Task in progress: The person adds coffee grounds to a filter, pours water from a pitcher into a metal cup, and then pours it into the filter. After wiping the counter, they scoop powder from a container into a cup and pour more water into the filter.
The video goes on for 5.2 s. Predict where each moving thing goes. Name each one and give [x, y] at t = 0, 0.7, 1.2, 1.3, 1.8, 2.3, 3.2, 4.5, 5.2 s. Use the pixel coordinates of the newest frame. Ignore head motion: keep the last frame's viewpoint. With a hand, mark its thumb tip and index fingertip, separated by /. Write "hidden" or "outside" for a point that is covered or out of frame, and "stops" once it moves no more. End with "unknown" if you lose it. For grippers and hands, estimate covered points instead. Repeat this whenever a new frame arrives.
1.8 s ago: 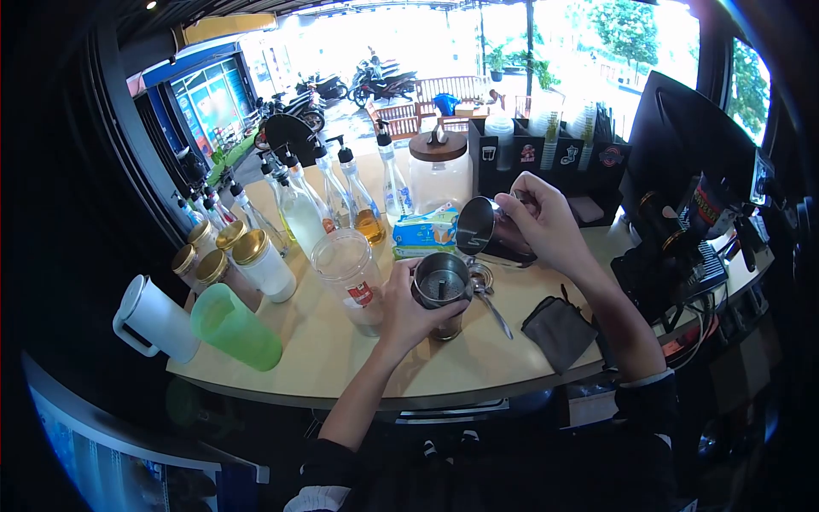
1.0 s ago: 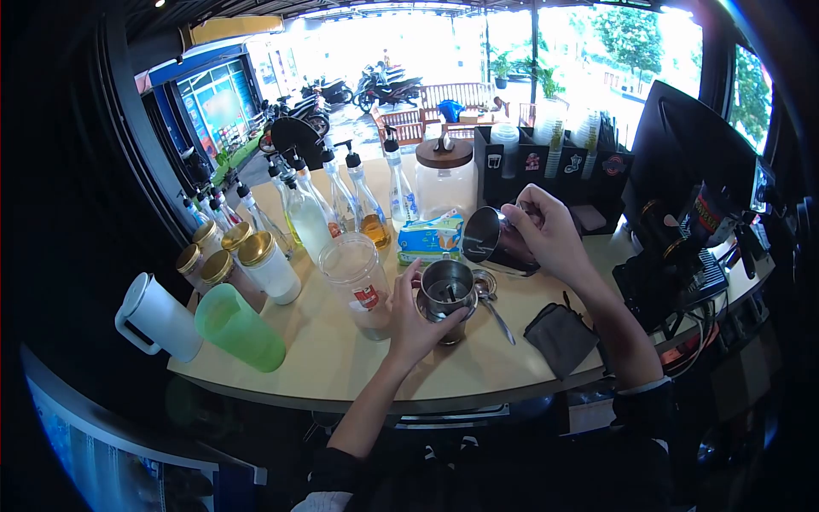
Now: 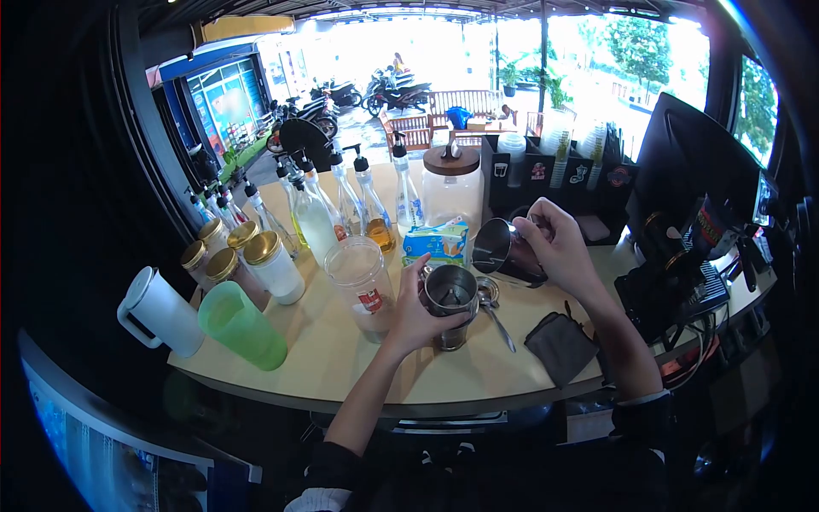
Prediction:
steel pitcher: [508, 251] [498, 257] [485, 266] [480, 267] [483, 266] [505, 249] [534, 281] [507, 288] [507, 288]
left hand: [467, 313]/[426, 254] [462, 303]/[423, 246] [465, 303]/[423, 252] [466, 303]/[425, 252] [462, 303]/[424, 252] [463, 297]/[413, 243] [461, 306]/[411, 255] [363, 319]/[328, 291] [376, 334]/[358, 278]
right hand: [515, 219]/[533, 228] [503, 233]/[522, 238] [488, 244]/[512, 242] [485, 245]/[508, 243] [489, 242]/[512, 243] [517, 215]/[531, 228] [554, 262]/[556, 274] [545, 260]/[557, 243] [358, 285]/[371, 283]

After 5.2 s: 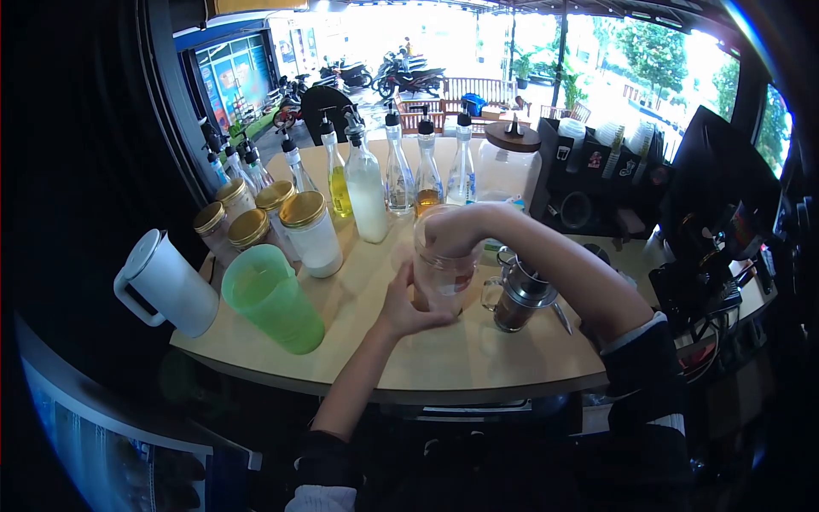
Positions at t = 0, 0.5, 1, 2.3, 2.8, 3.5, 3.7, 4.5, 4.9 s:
white plastic scoop: hidden hidden hidden [467, 248] [567, 239] [564, 245] [566, 245] [560, 264] [506, 232]
right hand: [437, 255]/[449, 254] [453, 292]/[441, 290] [460, 296]/[440, 285] [507, 239]/[492, 236] [593, 254]/[587, 243] [593, 260]/[583, 250] [589, 262]/[585, 254] [589, 292]/[583, 275] [553, 264]/[541, 243]

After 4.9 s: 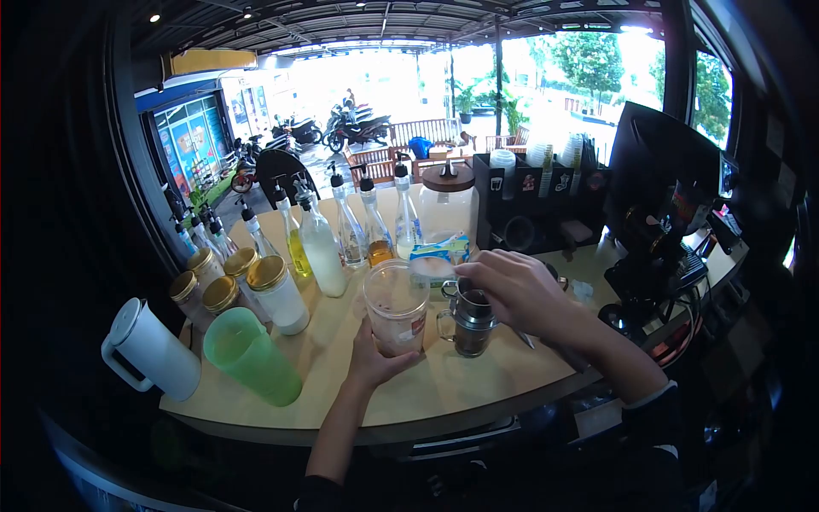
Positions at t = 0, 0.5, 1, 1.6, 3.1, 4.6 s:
steel pitcher: [550, 273] [550, 273] [550, 273] [550, 273] [550, 248] [516, 238]
clear plastic container with red label: [397, 307] [391, 318] [388, 309] [382, 294] stops
left hand: [417, 352]/[381, 303] [413, 353]/[384, 308] [409, 351]/[380, 309] [386, 328]/[347, 301] [487, 323]/[452, 276] [488, 320]/[452, 277]
right hand: [483, 287]/[466, 271] [403, 294]/[398, 292] [414, 300]/[401, 293] [541, 306]/[546, 296] [550, 227]/[561, 235] [505, 222]/[524, 219]

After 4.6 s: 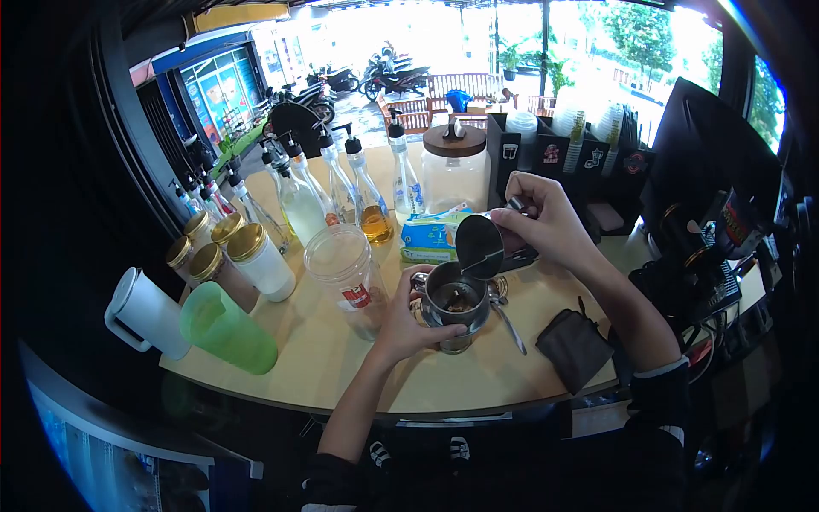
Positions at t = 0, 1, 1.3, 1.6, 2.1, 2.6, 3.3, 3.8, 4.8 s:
steel pitcher: [493, 243] [487, 237] [490, 236] [491, 240] [486, 242] [489, 241] [468, 241] [484, 236] [547, 272]
right hand: [493, 211]/[522, 209] [486, 208]/[517, 205] [490, 208]/[520, 204] [489, 211]/[521, 208] [484, 212]/[514, 210] [488, 210]/[517, 208] [467, 208]/[496, 204] [484, 208]/[511, 205] [566, 246]/[577, 255]

